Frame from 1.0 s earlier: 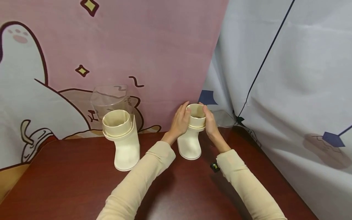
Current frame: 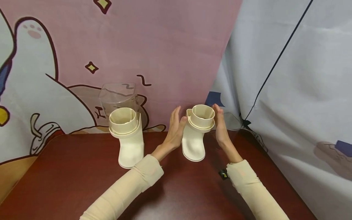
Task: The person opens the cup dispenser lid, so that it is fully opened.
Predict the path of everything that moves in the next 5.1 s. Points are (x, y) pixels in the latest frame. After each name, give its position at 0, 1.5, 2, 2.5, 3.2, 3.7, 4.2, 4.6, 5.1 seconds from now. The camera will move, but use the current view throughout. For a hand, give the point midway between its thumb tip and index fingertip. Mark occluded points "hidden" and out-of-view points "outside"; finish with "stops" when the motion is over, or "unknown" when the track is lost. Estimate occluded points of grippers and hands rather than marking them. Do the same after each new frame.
left hand: (187, 111) (178, 134) (169, 140) (165, 148) (158, 154) (152, 156) (144, 158) (138, 160) (126, 159)
right hand: (222, 107) (228, 127) (227, 134) (227, 141) (211, 147) (201, 146) (193, 146) (185, 144) (180, 141)

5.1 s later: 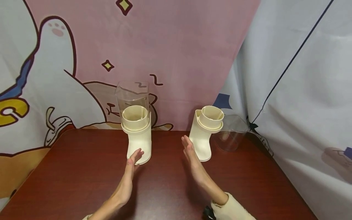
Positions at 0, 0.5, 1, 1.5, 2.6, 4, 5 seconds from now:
cream cup dispenser base: (137, 134) (137, 134) (137, 134) (137, 134) (140, 138) (142, 141) (143, 142)
clear plastic dispenser lid: (134, 103) (134, 103) (134, 103) (134, 103) (136, 106) (140, 113) (139, 112)
left hand: (138, 155) (129, 151) (121, 143) (114, 132) (128, 135) (131, 130) (139, 122)
right hand: (190, 140) (180, 137) (171, 129) (166, 125) (157, 122) (157, 121) (150, 113)

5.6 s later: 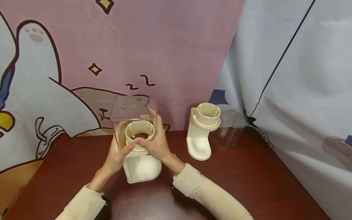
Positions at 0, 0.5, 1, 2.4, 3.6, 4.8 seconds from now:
cream cup dispenser base: (140, 152) (142, 164) (142, 181) (146, 189) stops
clear plastic dispenser lid: (135, 121) (136, 134) (136, 153) (137, 163) (140, 163) (141, 163)
left hand: (134, 132) (134, 146) (131, 166) (134, 183) stops
right hand: (146, 123) (148, 139) (152, 161) (155, 160) (154, 157) (156, 159)

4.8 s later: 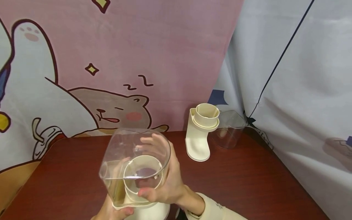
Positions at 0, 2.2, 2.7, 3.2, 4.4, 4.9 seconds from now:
clear plastic dispenser lid: (136, 165) (141, 159) (173, 123) (168, 119) (168, 134) (166, 135)
right hand: (152, 161) (159, 154) (194, 119) (182, 114) (177, 125) (173, 128)

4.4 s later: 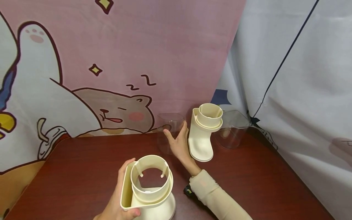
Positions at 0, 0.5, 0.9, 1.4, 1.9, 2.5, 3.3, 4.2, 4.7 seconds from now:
cream cup dispenser base: (150, 191) (150, 191) (150, 191) (150, 191) (150, 191) (149, 191) (150, 192) (145, 192) (143, 193)
left hand: (139, 185) (139, 184) (139, 184) (139, 184) (139, 184) (139, 184) (131, 177) (132, 166) (124, 159)
right hand: (180, 125) (176, 128) (174, 132) (173, 134) (181, 124) (169, 128) (144, 156) (148, 162) (155, 153)

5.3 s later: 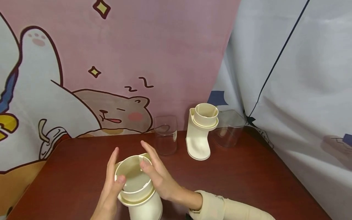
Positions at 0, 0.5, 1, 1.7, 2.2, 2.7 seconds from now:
cream cup dispenser base: (138, 190) (132, 184) (128, 157) (130, 136) stops
left hand: (125, 162) (120, 152) (119, 128) (121, 110) (120, 109) (118, 109)
right hand: (145, 151) (141, 149) (137, 126) (139, 108) stops

